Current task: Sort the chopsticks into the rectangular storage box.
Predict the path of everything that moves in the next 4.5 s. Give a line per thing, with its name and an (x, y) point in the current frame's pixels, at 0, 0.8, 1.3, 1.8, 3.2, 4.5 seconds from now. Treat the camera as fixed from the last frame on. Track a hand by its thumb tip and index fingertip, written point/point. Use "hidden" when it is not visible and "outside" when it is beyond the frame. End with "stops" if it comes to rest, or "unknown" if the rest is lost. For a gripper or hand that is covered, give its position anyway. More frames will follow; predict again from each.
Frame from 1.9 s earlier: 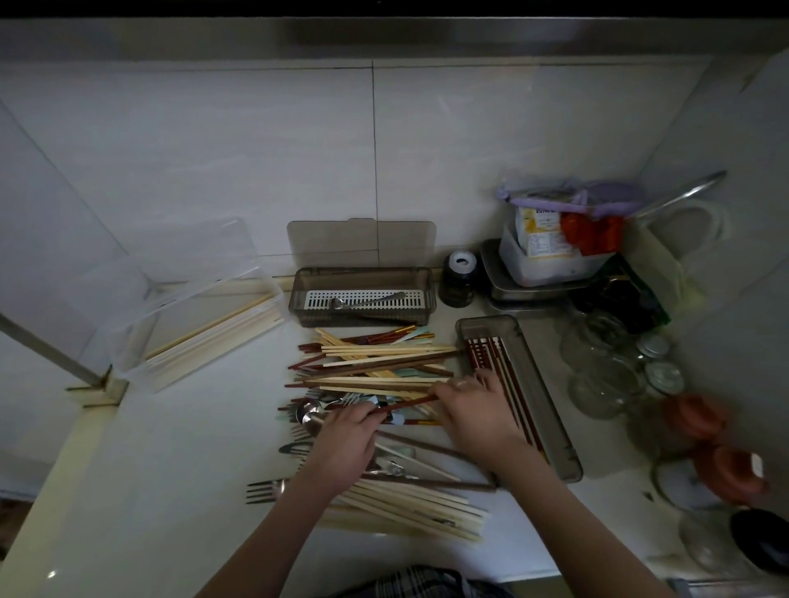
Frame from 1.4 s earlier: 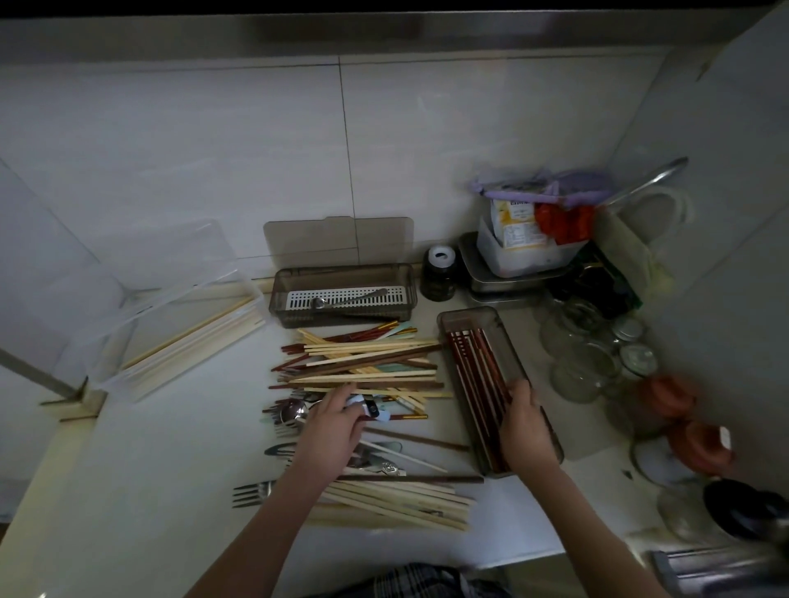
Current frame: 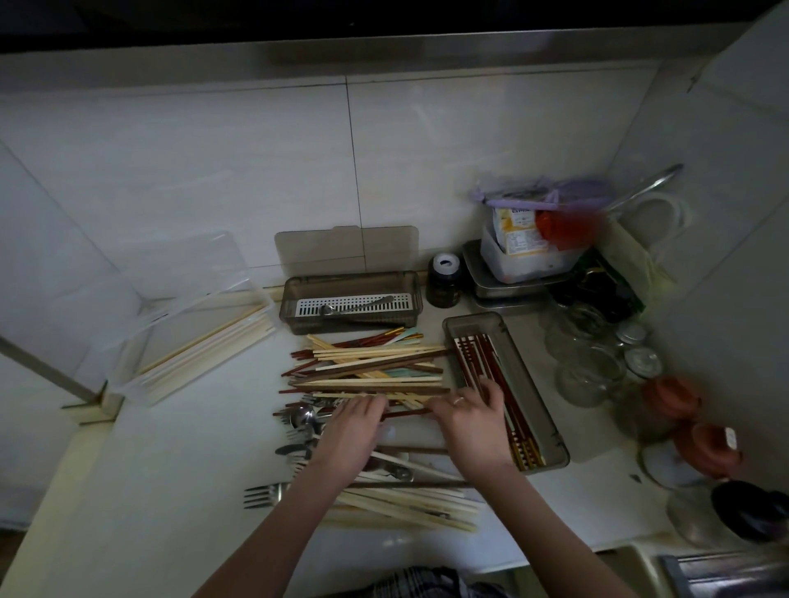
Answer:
red chopstick: (411, 413) (500, 386) hidden hidden hidden hidden
mint green chopstick: hidden hidden (409, 411) (479, 377) hidden hidden
left hand: (385, 432)/(389, 404) (352, 437)/(354, 438) (387, 419)/(394, 403) (346, 398)/(350, 390) (340, 441)/(364, 407) (379, 419)/(386, 404)
right hand: (446, 436)/(433, 419) (503, 430)/(487, 396) (433, 424)/(420, 386) (521, 422)/(495, 376) (409, 437)/(378, 399) (424, 409)/(403, 392)

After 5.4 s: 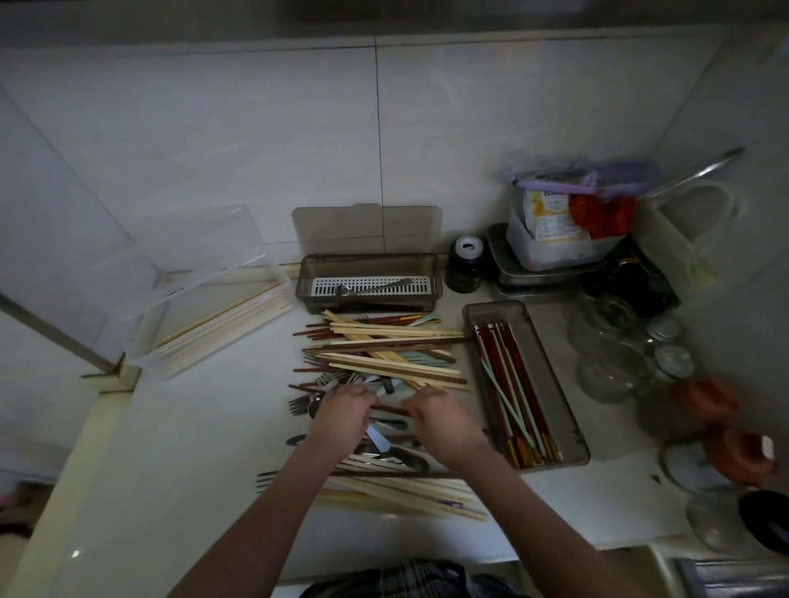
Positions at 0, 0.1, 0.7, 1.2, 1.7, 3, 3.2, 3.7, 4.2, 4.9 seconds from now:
red chopstick: (392, 411) (391, 412) (375, 413) (399, 404) (516, 375) hidden hidden hidden hidden hidden
mint green chopstick: hidden hidden hidden hidden hidden (518, 373) (522, 383) (520, 402) hidden hidden
left hand: (365, 405)/(380, 394) (361, 407)/(378, 393) (335, 402)/(344, 388) (366, 414)/(376, 394) (380, 405)/(384, 403) (381, 442)/(402, 416) (374, 427)/(392, 410) (357, 409)/(367, 376) (344, 388)/(354, 356) (320, 428)/(346, 380)
right hand: (421, 412)/(397, 401) (418, 422)/(403, 399) (406, 418)/(419, 396) (419, 404)/(431, 409) (555, 395)/(537, 382) (545, 412)/(532, 388) (543, 422)/(529, 387) (451, 415)/(429, 390) (419, 395)/(407, 357) (426, 428)/(427, 405)

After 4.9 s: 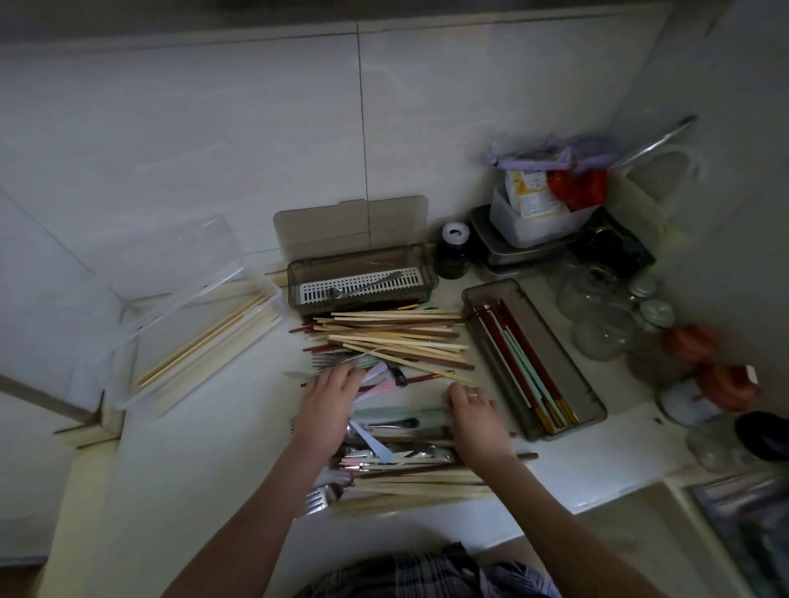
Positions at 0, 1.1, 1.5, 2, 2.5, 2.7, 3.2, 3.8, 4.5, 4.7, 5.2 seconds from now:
mint green chopstick: (401, 411) (436, 386) (538, 309) (523, 348) hidden hidden hidden hidden hidden hidden hidden
red chopstick: (415, 380) (415, 380) (415, 380) (430, 384) (442, 407) (443, 393) (526, 330) (522, 345) hidden hidden hidden
pink-handled fork: (375, 390) hidden hidden hidden hidden hidden (394, 411) stops
left hand: (342, 437)/(360, 382) (418, 417)/(428, 395) (384, 388)/(392, 376) (414, 399)/(424, 373) (428, 406)/(434, 390) (414, 398)/(418, 378) (370, 388)/(373, 386) (364, 395)/(369, 384) (378, 389)/(372, 381) (361, 396)/(364, 388) (398, 398)/(386, 391)
right hand: (449, 416)/(446, 393) (445, 400)/(431, 380) (562, 393)/(562, 326) (532, 396)/(520, 355) (447, 415)/(433, 402) (482, 411)/(463, 387) (562, 385)/(552, 337) (530, 390)/(515, 362) (450, 414)/(435, 379) (455, 397)/(448, 368) (458, 408)/(438, 372)

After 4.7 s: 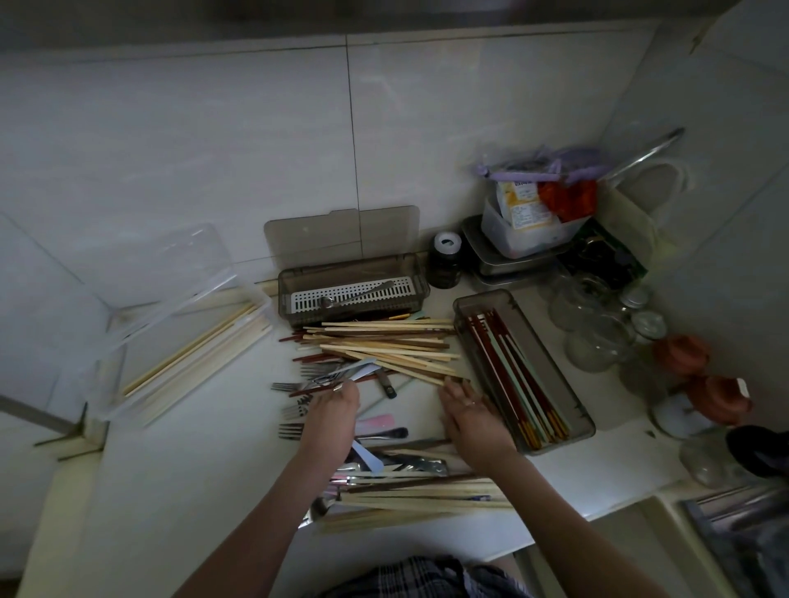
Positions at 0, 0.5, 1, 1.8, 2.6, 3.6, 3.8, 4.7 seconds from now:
mint green chopstick: (381, 398) (392, 400) (421, 401) (505, 354) hidden hidden hidden hidden
red chopstick: (335, 386) (335, 386) (335, 386) (335, 386) (335, 386) (378, 401) (379, 402) (488, 358)
blue-handled spoon: (366, 456) (366, 456) (366, 456) (366, 456) (381, 454) (394, 447) stops
left hand: (350, 407)/(354, 399) (388, 410)/(376, 402) (414, 396)/(413, 403) (350, 410)/(362, 387) (365, 402)/(360, 397) (356, 408)/(353, 399) (360, 413)/(352, 410) (363, 361)/(366, 331)
right hand: (446, 409)/(439, 379) (448, 420)/(429, 383) (430, 404)/(424, 399) (524, 396)/(511, 369) (486, 406)/(468, 389) (483, 417)/(464, 398) (481, 415)/(464, 397) (520, 390)/(504, 360)

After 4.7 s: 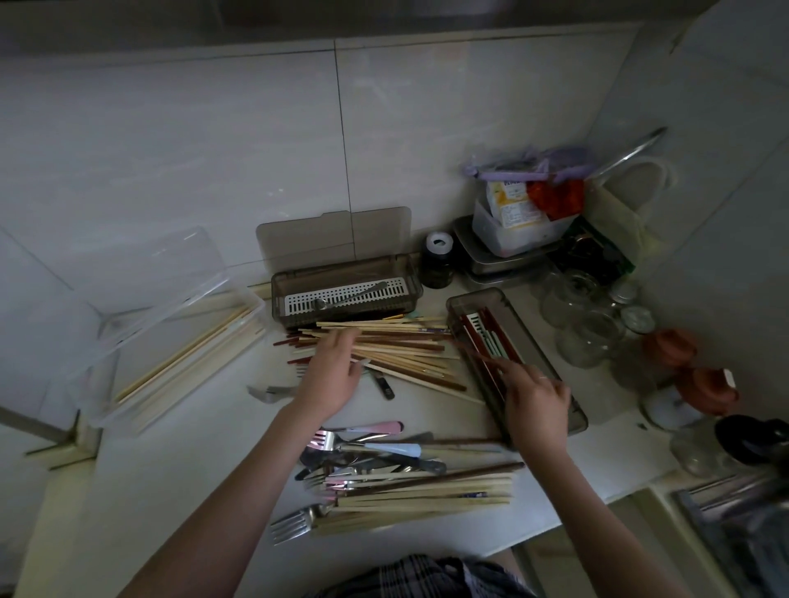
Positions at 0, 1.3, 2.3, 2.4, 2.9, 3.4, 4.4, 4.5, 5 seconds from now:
mint green chopstick: hidden hidden hidden hidden (407, 361) (406, 365) (495, 359) (496, 359) (506, 373)
bunch of wooden chopsticks: (401, 365) (401, 375) (388, 411) (390, 411) (403, 418) stops
light wooden chopstick: hidden (362, 335) (362, 335) (354, 339) (383, 397) (391, 404) hidden hidden hidden
pink-handled utensil: hidden hidden hidden hidden (397, 371) (397, 371) (403, 398) stops
left hand: (358, 361)/(360, 332) (380, 392)/(394, 357) (384, 415)/(382, 396) (380, 412)/(381, 390) (388, 405)/(388, 392) (370, 383)/(374, 362) (400, 391)/(402, 385) (401, 390)/(402, 384) (397, 406)/(407, 384)
right hand: (513, 386)/(497, 358) (439, 396)/(416, 372) (412, 379)/(401, 347) (421, 391)/(393, 359) (431, 407)/(409, 404) (422, 379)/(419, 361) (533, 393)/(516, 368) (531, 392)/(511, 364) (415, 396)/(398, 363)

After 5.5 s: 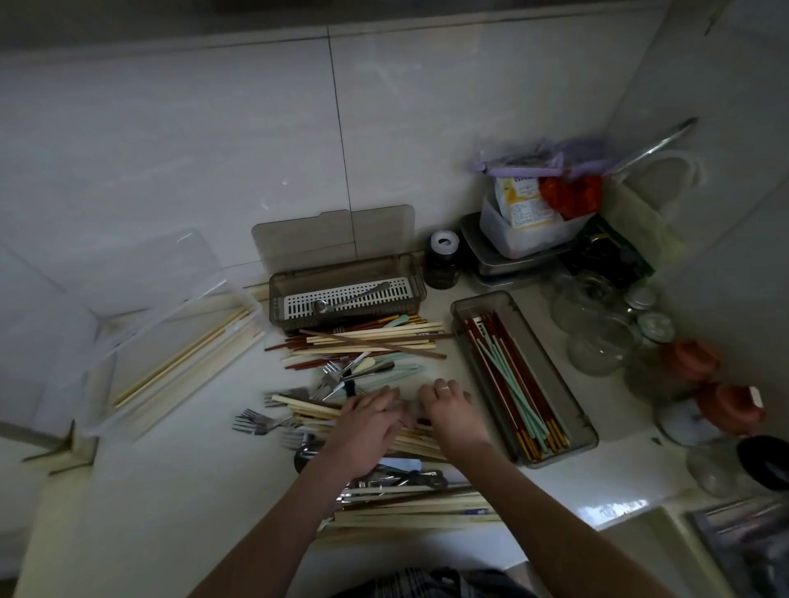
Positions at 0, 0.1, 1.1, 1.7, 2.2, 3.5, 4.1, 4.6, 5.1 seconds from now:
mint green chopstick: (411, 399) (410, 398) (502, 361) hidden hidden hidden hidden hidden hidden
mint green chopstick: hidden (394, 374) (401, 371) (416, 390) (483, 351) hidden hidden hidden hidden
small bunch of light and brown chopsticks: (376, 345) (376, 345) (376, 345) (376, 345) (376, 345) (374, 369) (390, 408) stops
pink-handled utensil: (406, 418) (404, 418) (408, 418) (408, 418) (408, 418) (409, 434) (405, 450) (408, 459) (408, 459)
left hand: (398, 418)/(408, 405) (395, 416)/(402, 393) (382, 377)/(385, 366) (401, 422)/(406, 399) (378, 390)/(372, 355) (364, 402)/(370, 390) (361, 404)/(366, 396) (365, 415)/(376, 389) (350, 405)/(353, 391)
right hand: (435, 410)/(426, 388) (445, 417)/(428, 381) (518, 397)/(508, 372) (427, 398)/(414, 382) (524, 374)/(510, 359) (426, 384)/(405, 366) (401, 390)/(406, 378) (419, 386)/(419, 360) (446, 386)/(429, 358)

